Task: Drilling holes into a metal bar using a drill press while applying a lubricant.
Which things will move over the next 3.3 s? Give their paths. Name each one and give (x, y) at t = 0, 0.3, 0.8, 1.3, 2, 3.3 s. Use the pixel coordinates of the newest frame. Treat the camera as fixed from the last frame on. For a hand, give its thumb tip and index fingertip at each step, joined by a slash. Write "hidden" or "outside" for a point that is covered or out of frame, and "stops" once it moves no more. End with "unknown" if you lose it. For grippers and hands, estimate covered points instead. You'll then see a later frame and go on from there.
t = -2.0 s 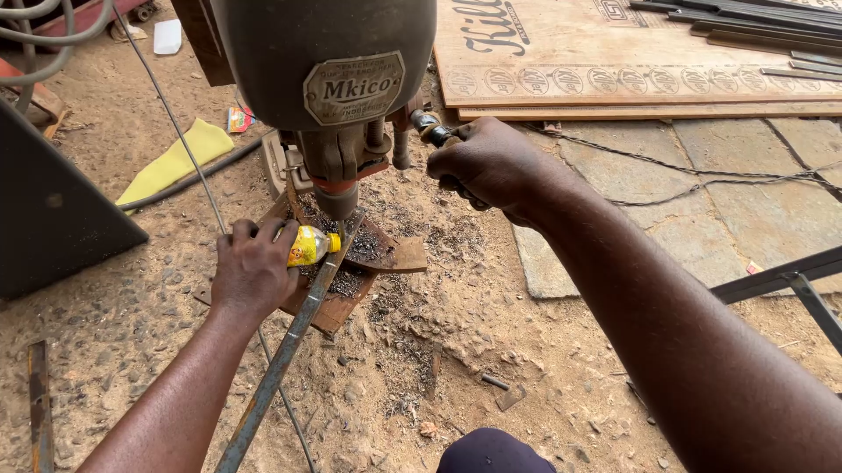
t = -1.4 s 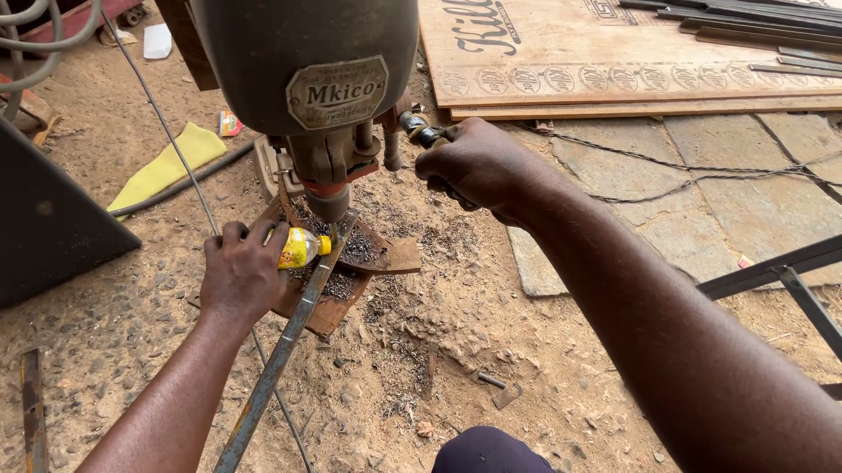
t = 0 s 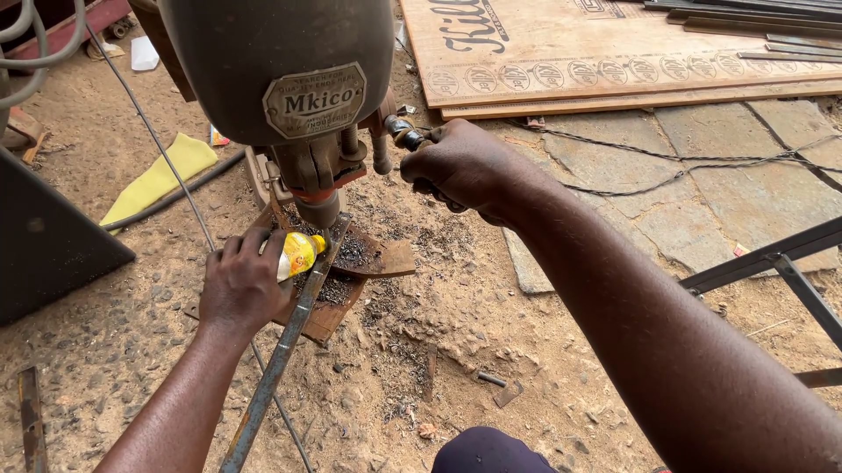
left hand: (287, 284)/(275, 235) (287, 286)/(279, 237) (287, 292)/(277, 239) (285, 290)/(273, 237) (284, 291)/(278, 236) (285, 286)/(254, 248)

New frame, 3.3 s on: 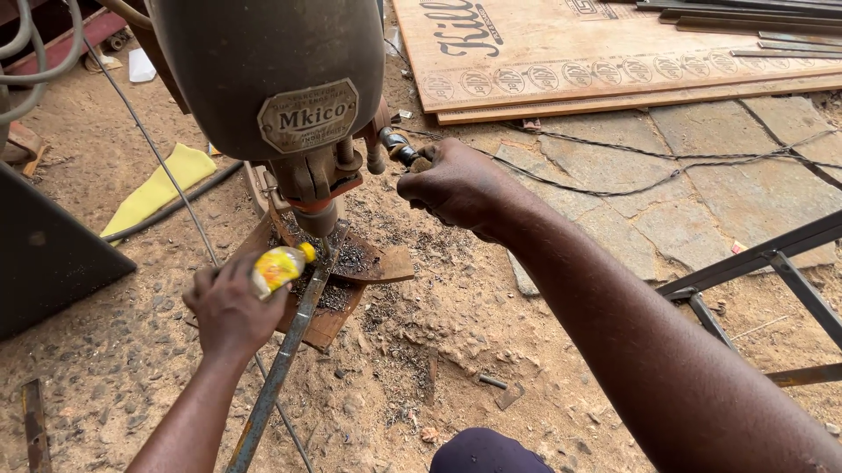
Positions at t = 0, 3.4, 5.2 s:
small plastic bottle with yellow cap and label: (278, 269) (259, 268) (259, 268)
drill press feed handle: (421, 168) (391, 63) (410, 136)
left hand: (284, 293)/(253, 256) (236, 460)/outside unknown
right hand: (402, 191)/(418, 195) (363, 40)/(383, 69) (419, 127)/(410, 127)

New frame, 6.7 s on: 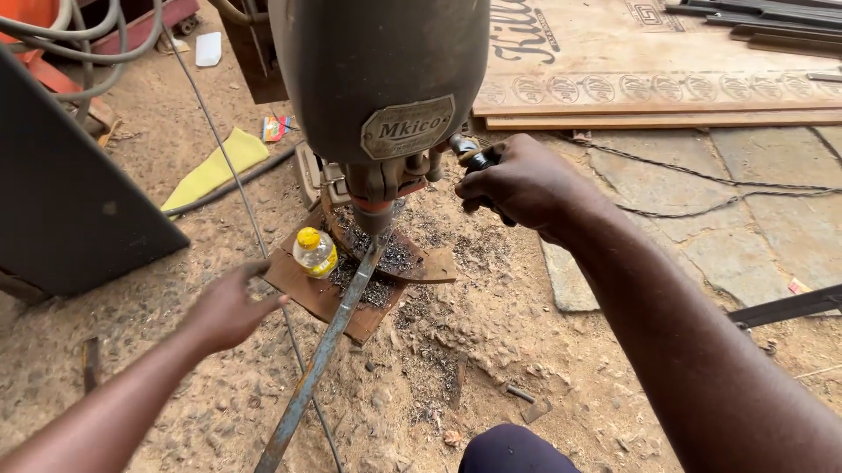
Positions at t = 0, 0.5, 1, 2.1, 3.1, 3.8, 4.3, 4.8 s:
small plastic bottle with yellow cap and label: (314, 254) (311, 256) (332, 252) (340, 251) stops
left hand: (287, 301)/(262, 272) (320, 284)/(300, 237) (322, 276)/(319, 231) (321, 271)/(327, 226) (313, 259)/(327, 225) stops

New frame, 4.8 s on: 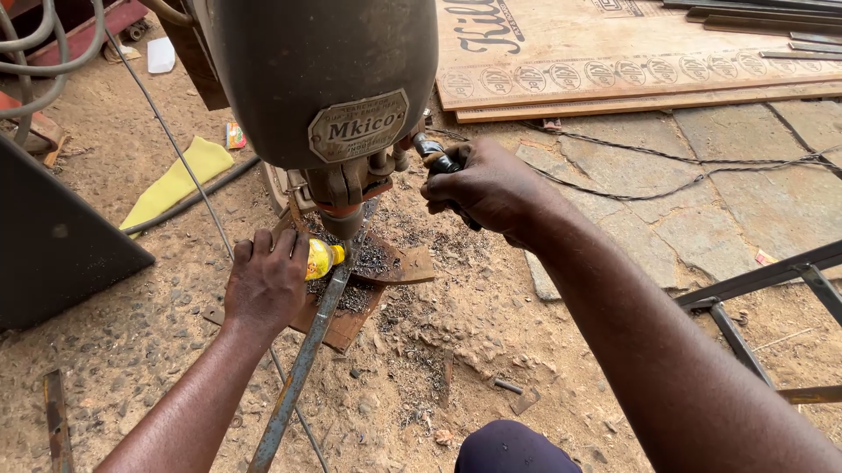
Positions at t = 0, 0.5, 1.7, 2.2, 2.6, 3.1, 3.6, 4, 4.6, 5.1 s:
small plastic bottle with yellow cap and label: (313, 259) (316, 258) (261, 279) stops
long flat steel bar: (305, 355) (305, 355) (308, 343) (301, 330) (299, 343) (302, 340) (300, 337) (301, 339) (298, 344) (292, 340)
drill press feed handle: (446, 175) (448, 174) (442, 172) (432, 176) (462, 96) (453, 108) (446, 137) (450, 128) (436, 142) (437, 156)
left hand: (282, 265)/(296, 231) (282, 267)/(295, 237) (281, 438)/(269, 454) (255, 428)/(245, 447) (255, 434)/(243, 463) (286, 398)/(273, 433) (283, 394)/(270, 427) (283, 395)/(268, 426) (278, 404)/(266, 435) (274, 396)/(262, 430)
right hand: (422, 192)/(430, 192) (422, 194)/(434, 195) (424, 194)/(431, 194) (423, 206)/(427, 191) (443, 81)/(435, 90) (437, 82)/(442, 102) (443, 123)/(441, 136) (439, 102)/(446, 131) (422, 132)/(439, 163) (423, 150)/(433, 181)

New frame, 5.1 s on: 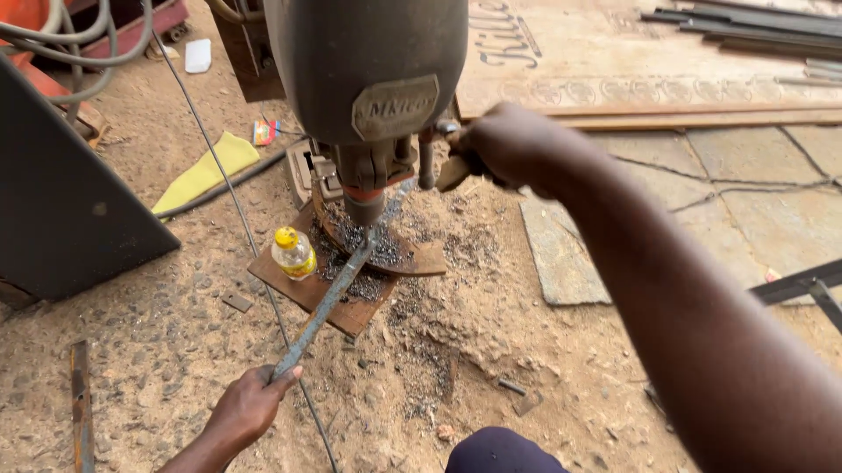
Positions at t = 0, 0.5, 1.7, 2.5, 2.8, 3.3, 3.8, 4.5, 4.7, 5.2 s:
small plastic bottle with yellow cap and label: (293, 254) (293, 254) (332, 245) (342, 248) (344, 249) (347, 249) (347, 250) (345, 260) (347, 262) (352, 264)
long flat steel bar: (317, 319) (328, 315) (337, 320) stops
drill press feed handle: (471, 150) (486, 161) (488, 166) stops
left hand: (297, 371)/(283, 402) (311, 357)/(291, 386) (324, 272)/(320, 226) (317, 269)/(332, 228) (325, 274)/(331, 230) (325, 272)/(335, 230) (327, 277)/(331, 234) (339, 286)/(324, 242) (343, 285)/(326, 247) (353, 291)/(329, 252)
right hand: (460, 143)/(466, 172) (465, 175)/(479, 188) (469, 175)/(475, 193) stops

